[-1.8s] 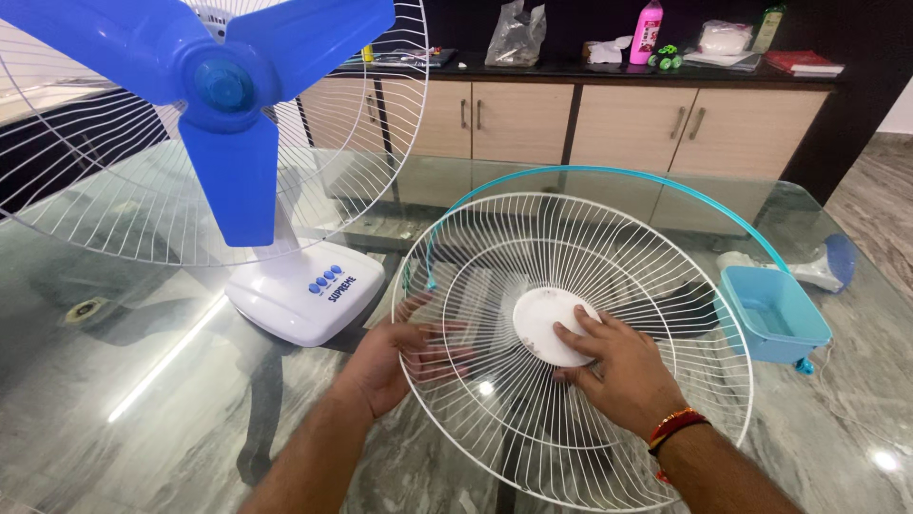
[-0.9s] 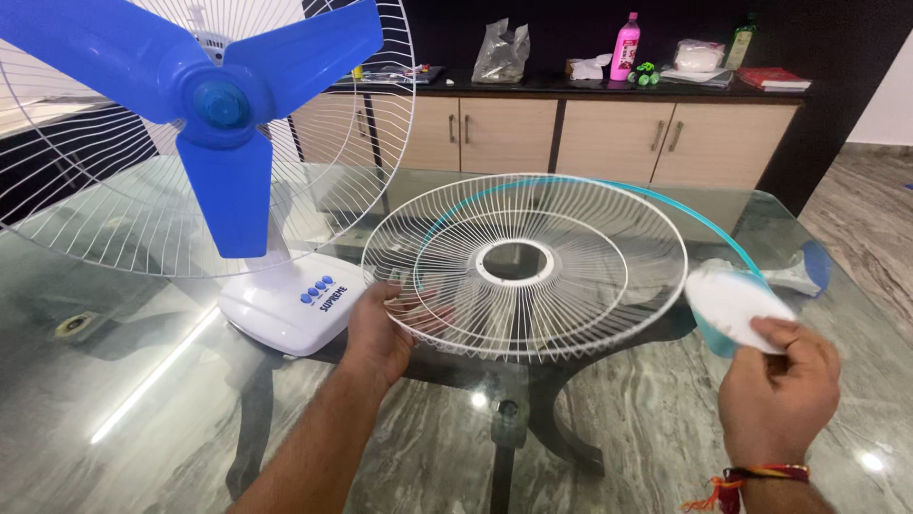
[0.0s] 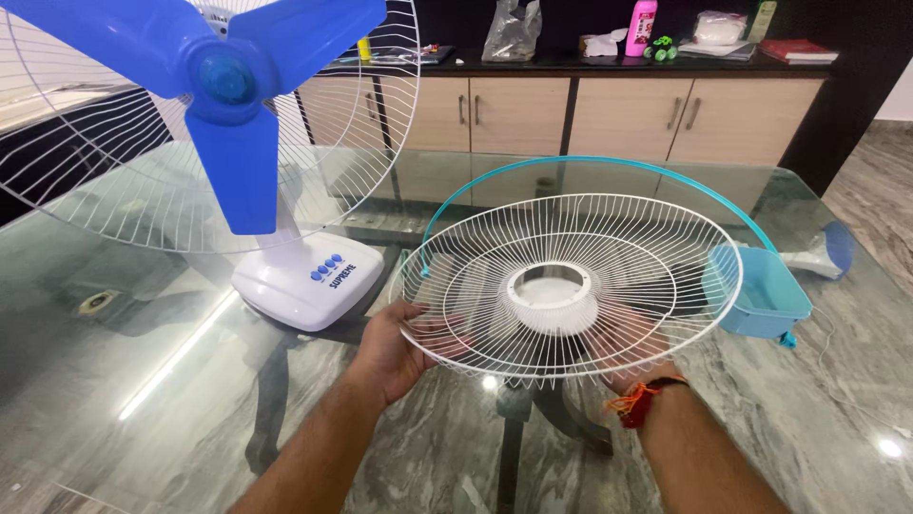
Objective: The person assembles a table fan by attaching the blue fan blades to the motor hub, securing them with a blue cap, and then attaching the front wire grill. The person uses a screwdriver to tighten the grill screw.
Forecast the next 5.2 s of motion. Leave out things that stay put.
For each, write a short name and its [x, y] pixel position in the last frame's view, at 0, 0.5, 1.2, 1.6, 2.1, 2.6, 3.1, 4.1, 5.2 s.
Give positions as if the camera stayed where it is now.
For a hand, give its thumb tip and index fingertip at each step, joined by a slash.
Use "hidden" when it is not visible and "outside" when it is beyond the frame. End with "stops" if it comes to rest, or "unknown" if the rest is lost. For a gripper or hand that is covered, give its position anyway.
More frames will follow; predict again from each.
white wire front fan grill: [559, 286] [558, 304] [555, 307] [560, 307] [558, 310] [547, 316] [520, 311] [539, 312] [556, 313]
white round centre cap: [552, 304] [549, 301] [545, 294] [547, 291] [534, 298] [545, 306] [545, 297] stops
teal plastic container: [758, 291] [758, 291] [758, 291] [758, 291] [758, 291] [758, 291] [758, 291] [768, 244] [500, 330]
left hand: [416, 304]/[446, 307] [412, 319]/[430, 316] [554, 355]/[535, 304] [544, 353]/[522, 302] [537, 359]/[522, 331] [527, 360]/[509, 331] [508, 350]/[492, 328] [521, 332]/[511, 298] [502, 367]/[497, 281]
right hand: [595, 283]/[587, 270] [607, 281]/[591, 269] [632, 295]/[605, 283] [644, 306]/[611, 292] [653, 307]/[613, 294] [668, 302]/[620, 291] [706, 291]/[662, 286] [748, 296]/[761, 278] [551, 341]/[543, 341]

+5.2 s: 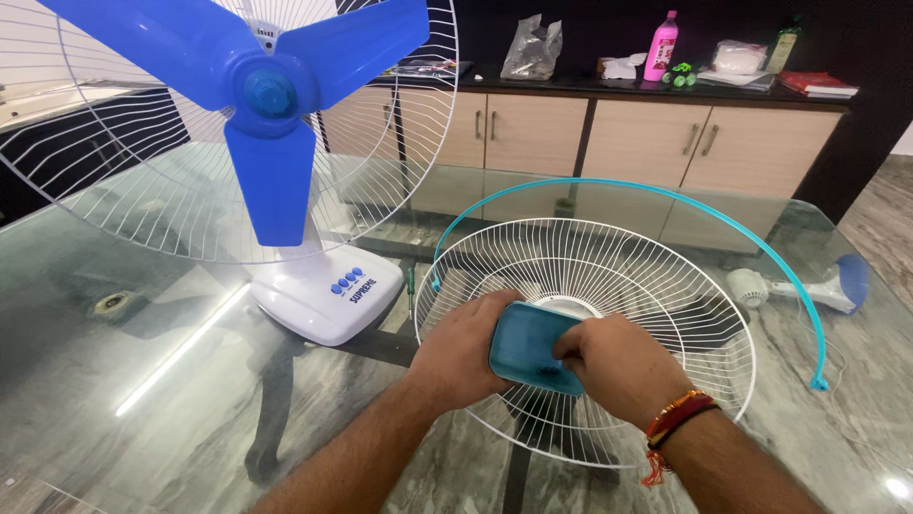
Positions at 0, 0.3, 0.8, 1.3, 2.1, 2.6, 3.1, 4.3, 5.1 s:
teal plastic container: [539, 347] [539, 351] [534, 352] [536, 352] [538, 353] [535, 352] [535, 350] [373, 323] [348, 348]
left hand: [519, 384]/[518, 297] [521, 388]/[522, 301] [523, 389]/[527, 306] [521, 388]/[526, 305] [523, 387]/[526, 307] [526, 383]/[529, 307] [521, 382]/[522, 303] [383, 363]/[332, 318] [356, 361]/[332, 298]
right hand: [569, 360]/[560, 359] [570, 375]/[562, 375] [557, 368]/[538, 357] [560, 374]/[545, 372] [558, 372]/[550, 374] [560, 372]/[548, 368] [559, 376]/[554, 368] [593, 303]/[578, 305] [586, 358]/[584, 356]

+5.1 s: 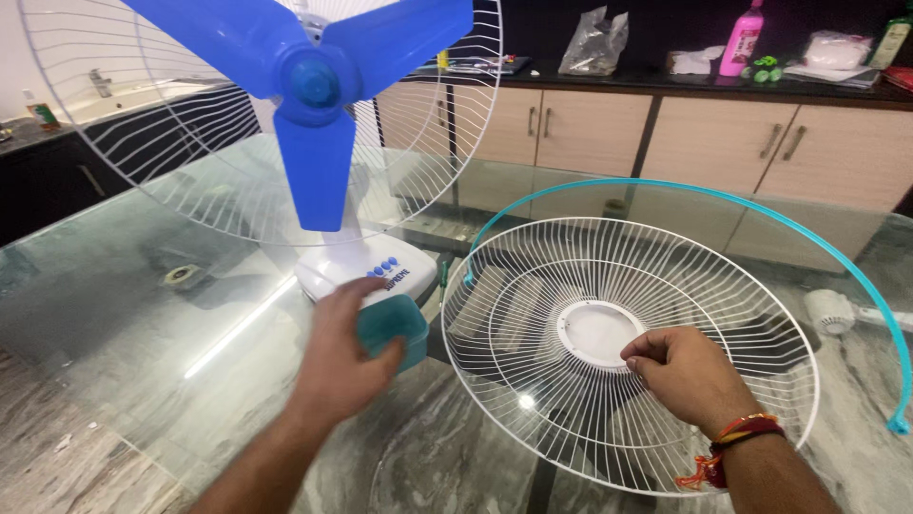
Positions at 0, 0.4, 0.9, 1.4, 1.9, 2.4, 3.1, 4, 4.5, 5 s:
white wire front fan grill: [611, 341] [611, 341] [629, 325] [619, 324] [620, 336] stops
left hand: [397, 345]/[377, 282] [465, 323]/[440, 278] [464, 303]/[451, 277] [464, 285]/[484, 272] [472, 302]/[481, 283] stops
right hand: [630, 363]/[628, 360] [640, 361]/[640, 366] [632, 356]/[633, 360] [641, 349]/[630, 348] [646, 344]/[646, 340] [642, 350]/[640, 347] stops

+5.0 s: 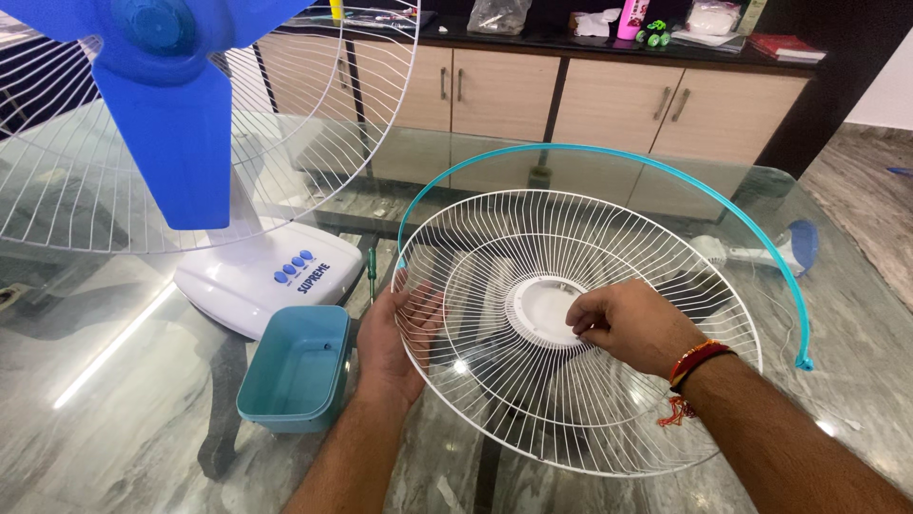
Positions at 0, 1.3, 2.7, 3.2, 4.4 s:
green screwdriver: [371, 268] [371, 268] hidden [376, 244] [605, 295]
left hand: [397, 293]/[407, 274] [396, 294]/[406, 275] [382, 251]/[376, 255] [361, 254]/[362, 246] [567, 327]/[572, 300]
right hand: [581, 336]/[574, 327] [581, 341]/[578, 336] [581, 340]/[573, 332] [578, 337]/[573, 334] [611, 279]/[605, 268]

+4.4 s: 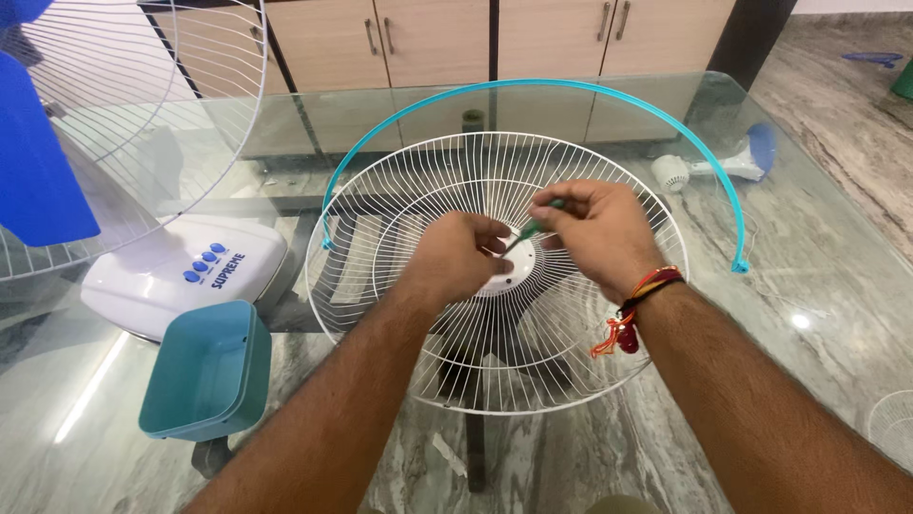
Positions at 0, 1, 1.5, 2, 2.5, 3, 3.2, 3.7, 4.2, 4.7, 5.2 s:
green screwdriver: [528, 231] [515, 249] [514, 250] [513, 251] [509, 253] [510, 249] [509, 248] [507, 250] [508, 238] [512, 245] [515, 246]
left hand: [504, 272]/[507, 243] [510, 297]/[508, 284] [511, 299]/[508, 284] [510, 299]/[509, 284] [510, 297]/[507, 285] [509, 296]/[507, 282] [508, 295]/[507, 281] [510, 295]/[506, 283] [525, 263]/[514, 247] [511, 274]/[515, 262] [508, 277]/[511, 269]
right hand: [538, 214]/[533, 203] [514, 236]/[507, 211] [515, 238]/[504, 215] [517, 240]/[499, 221] [512, 245]/[490, 228] [526, 235]/[496, 232] [510, 237]/[503, 219] [518, 238]/[480, 217] [500, 233]/[496, 210] [515, 230]/[500, 208] [511, 235]/[505, 210]

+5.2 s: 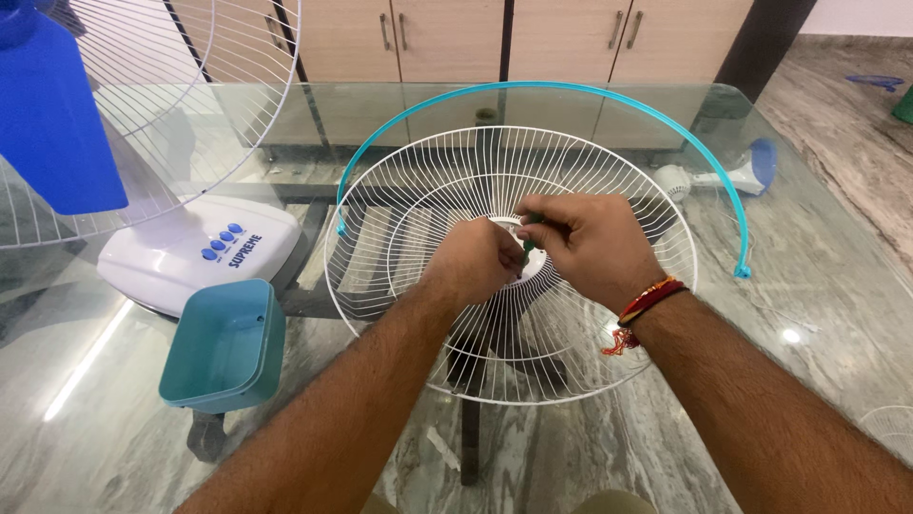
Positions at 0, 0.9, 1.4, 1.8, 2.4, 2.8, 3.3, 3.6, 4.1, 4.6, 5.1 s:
green screwdriver: [528, 241] [525, 245] [521, 241] [516, 239] [514, 240] stops
left hand: [517, 273]/[520, 266] [528, 260]/[527, 246] [529, 260]/[526, 243] [524, 258]/[521, 243] [515, 266]/[512, 251] [496, 278]/[506, 276] [503, 287]/[493, 281] [498, 286]/[487, 281] [502, 285]/[493, 281] [501, 298]/[495, 285] [505, 296]/[499, 284]
right hand: [524, 231]/[519, 207] [532, 230]/[511, 214] [524, 227]/[514, 208] [529, 225]/[507, 216] [518, 226]/[508, 210] [518, 237]/[505, 216] [519, 234]/[502, 214] [516, 226]/[510, 210] [512, 241]/[496, 225] [510, 237]/[516, 222] [523, 234]/[492, 216]

